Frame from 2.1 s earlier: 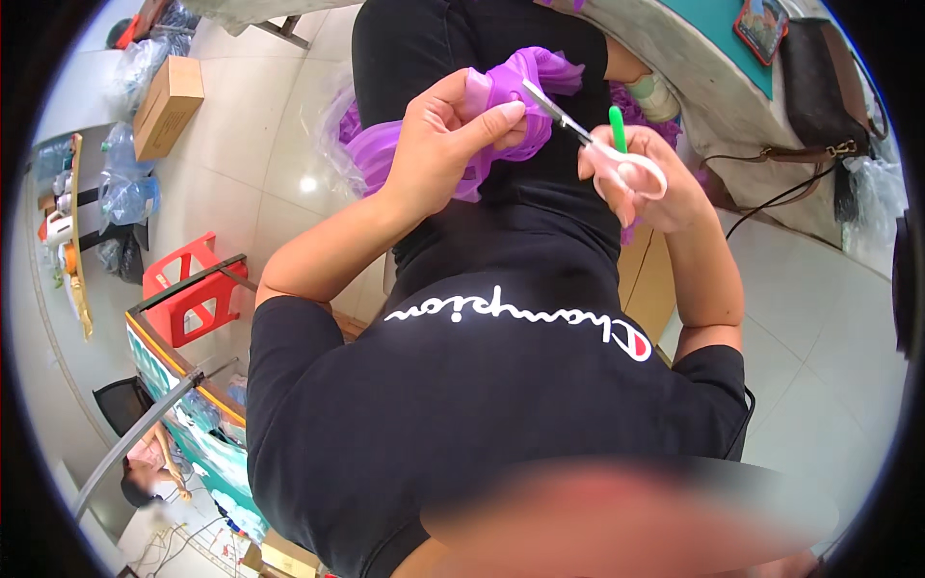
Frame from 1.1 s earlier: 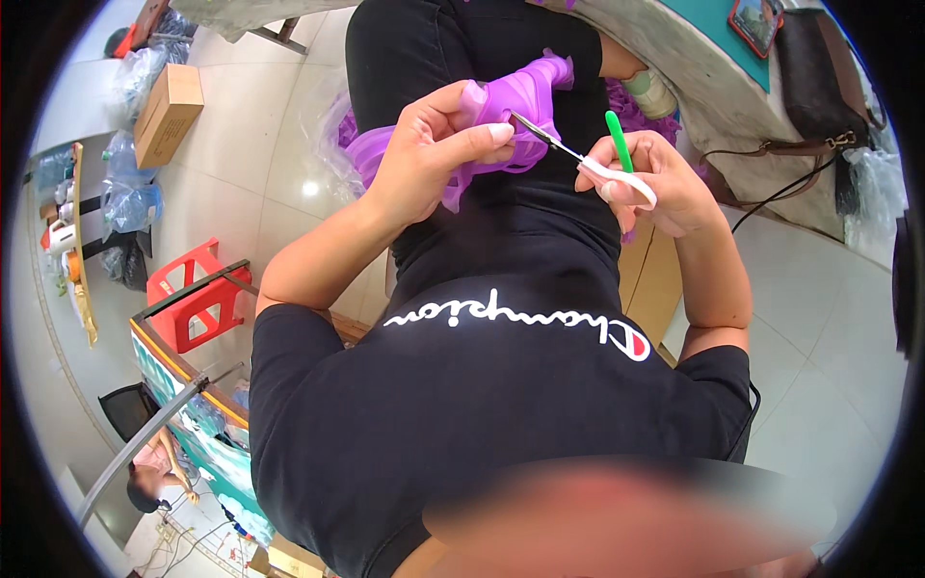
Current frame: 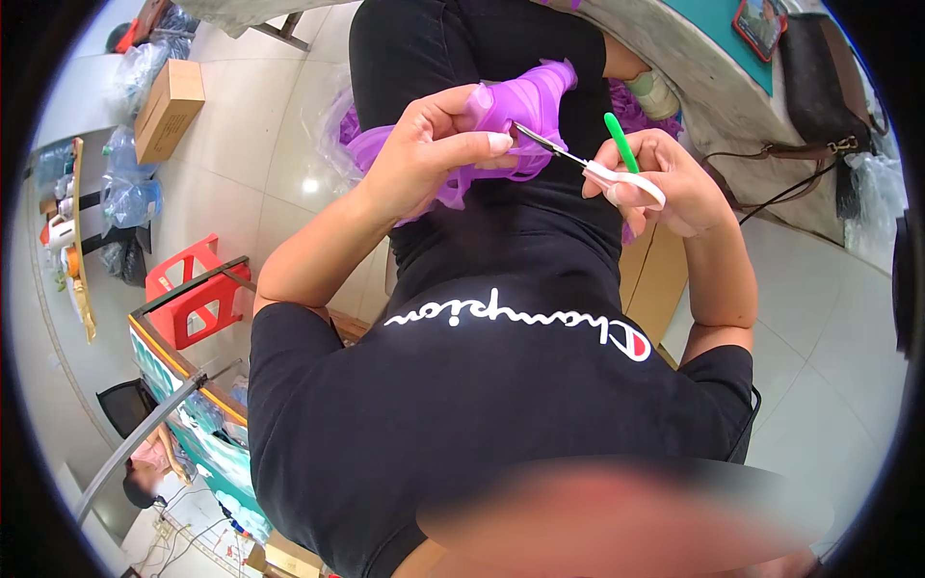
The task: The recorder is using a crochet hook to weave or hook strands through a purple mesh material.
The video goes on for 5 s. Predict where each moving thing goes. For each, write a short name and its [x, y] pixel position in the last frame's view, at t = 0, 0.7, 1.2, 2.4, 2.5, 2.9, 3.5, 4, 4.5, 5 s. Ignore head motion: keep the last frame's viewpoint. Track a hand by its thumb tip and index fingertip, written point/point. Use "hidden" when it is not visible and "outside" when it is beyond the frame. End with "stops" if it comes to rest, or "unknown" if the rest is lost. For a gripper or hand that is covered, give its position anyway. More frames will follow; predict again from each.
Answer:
pink-handled scissors: [590, 166] [594, 166] [591, 167] [593, 170] [593, 170] [613, 158] [716, 159] outside outside outside
green-handled hook tool: [623, 146] [629, 147] [626, 144] [626, 145] [626, 142] [644, 141] [746, 122] outside [730, 100] hidden
purple slotted rubber strap sheet: [503, 127] [503, 128] [506, 131] [512, 143] [513, 144] [511, 145] [484, 131] [554, 163] [567, 142] [603, 19]
left hand: [503, 140]/[518, 113] [498, 138]/[510, 120] [496, 144]/[510, 125] [492, 147]/[514, 132] [491, 147]/[514, 132] [496, 145]/[514, 131] [493, 63]/[505, 74] [518, 185]/[528, 178] [454, 168]/[459, 148] outside
right hand: [607, 191]/[591, 186] [620, 194]/[596, 190] [616, 193]/[597, 189] [622, 195]/[603, 185] [621, 197]/[603, 184] [627, 179]/[609, 164] [727, 121]/[727, 105] outside [708, 121]/[723, 104] [814, 28]/[836, 57]

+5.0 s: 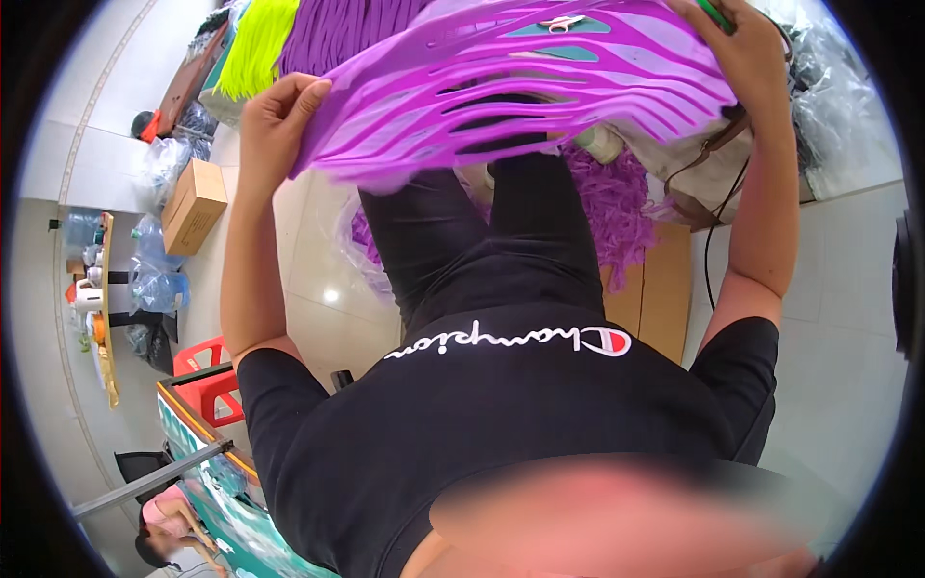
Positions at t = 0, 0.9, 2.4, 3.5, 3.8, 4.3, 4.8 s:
green-handled hook tool: [711, 12] [474, 143] [583, 82] [561, 108] [687, 53] [550, 125] [541, 149]
purple slotted rubber strap sheet: [513, 90] [463, 214] [504, 131] [500, 126] [507, 130] [495, 124] [496, 141]
left hand: [324, 87]/[328, 94] [361, 219]/[383, 242] [486, 90]/[507, 88] [493, 103]/[494, 103] [493, 140]/[493, 139] [488, 98]/[492, 103] [493, 106]/[495, 111]
right hand: [682, 8]/[713, 21] [466, 162]/[473, 143] [577, 80]/[564, 96] [534, 96]/[538, 84] [651, 29]/[658, 24] [523, 115]/[526, 99] [524, 133]/[522, 119]

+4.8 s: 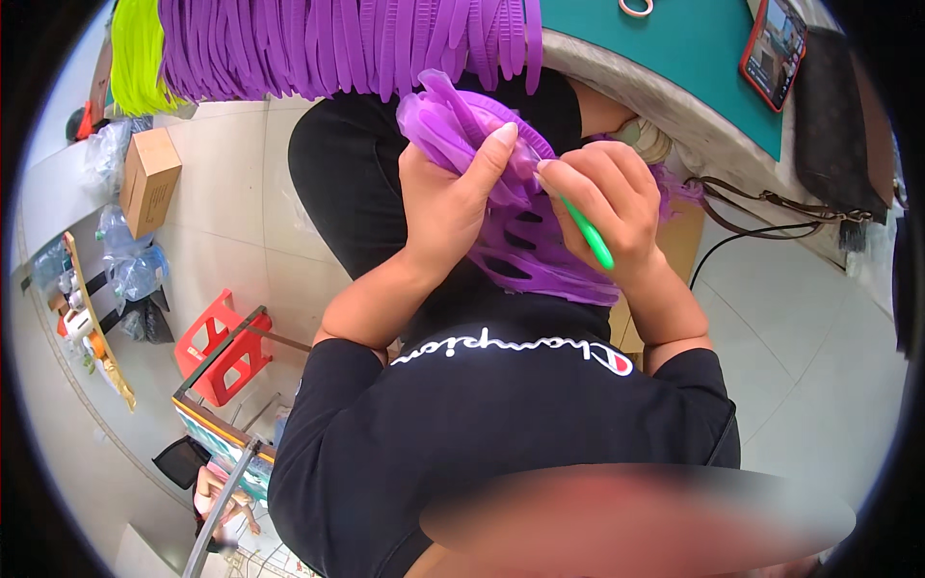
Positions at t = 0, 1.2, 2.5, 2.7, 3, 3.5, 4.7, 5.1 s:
green-handled hook tool: [580, 221] [794, 233] [706, 180] [745, 119] [604, 289] [576, 301] hidden [651, 272]
purple slotted rubber strap sheet: [513, 195] [481, 211] [531, 258] [539, 284] [499, 248] [496, 256] [565, 272] [520, 234]
left hand: [507, 128]/[509, 130] [355, 184]/[372, 114] [504, 290]/[491, 192] [509, 341]/[521, 301] [490, 185]/[493, 182] unknown
right hand: [554, 176]/[556, 171] [778, 178]/[777, 167] [651, 131]/[639, 129] [714, 87]/[695, 75] [563, 232]/[563, 227] [525, 252]/[528, 245] [840, 352]/[835, 342] [606, 254]/[561, 215]

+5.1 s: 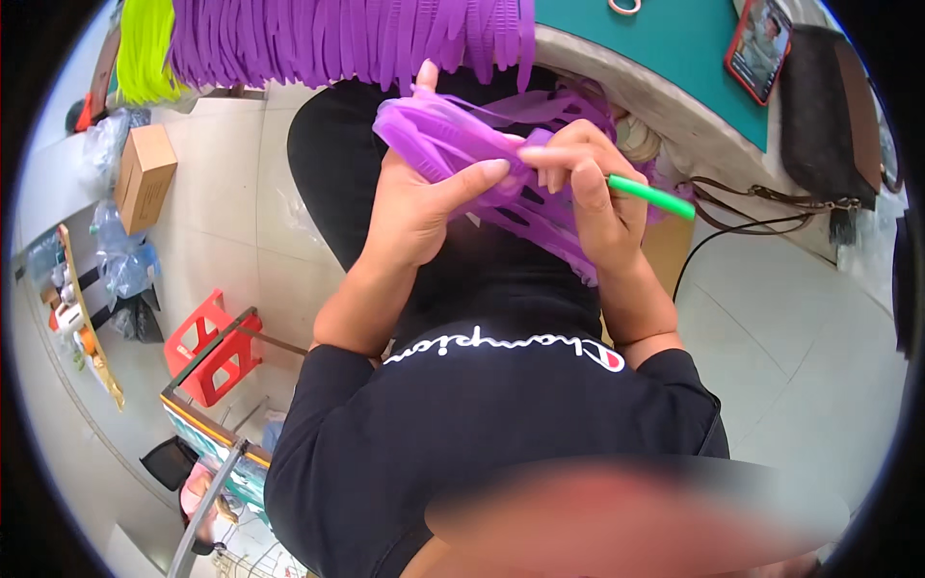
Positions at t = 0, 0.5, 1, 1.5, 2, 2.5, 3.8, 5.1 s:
green-handled hook tool: [630, 188] [605, 161] [610, 172] [687, 102] [562, 216] [617, 150] [588, 182] [622, 111]
purple slotted rubber strap sheet: [499, 166] [485, 158] [493, 161] [490, 173] [474, 166] [490, 166] [466, 151] [491, 157]
left hand: [502, 164]/[429, 82] [500, 158]/[427, 71] [496, 174]/[448, 87] [485, 164]/[481, 140] [485, 129]/[478, 120] [486, 133]/[476, 115] [489, 163]/[450, 86] [491, 159]/[494, 134]
right hand: [583, 169]/[536, 141] [558, 143]/[539, 148] [564, 114]/[557, 116] [645, 82]/[626, 85] [506, 180]/[516, 165] [546, 135]/[560, 135] [585, 152]/[538, 168] [595, 95]/[564, 100]

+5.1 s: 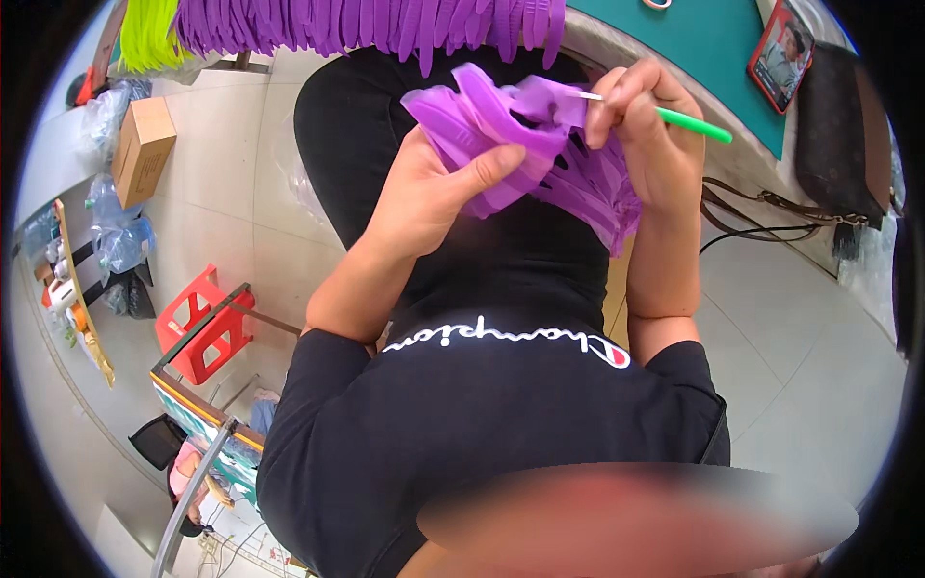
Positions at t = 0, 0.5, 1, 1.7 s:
green-handled hook tool: [668, 116] [640, 139] [641, 141] [613, 160]
purple slotted rubber strap sheet: [523, 147] [507, 145] [505, 150] [500, 144]
left hand: [524, 149]/[526, 123] [505, 115]/[508, 93] [525, 130]/[487, 82] [520, 130]/[473, 77]
right hand: [643, 95]/[605, 95] [592, 123]/[585, 118] [592, 126]/[584, 119] [565, 125]/[568, 122]

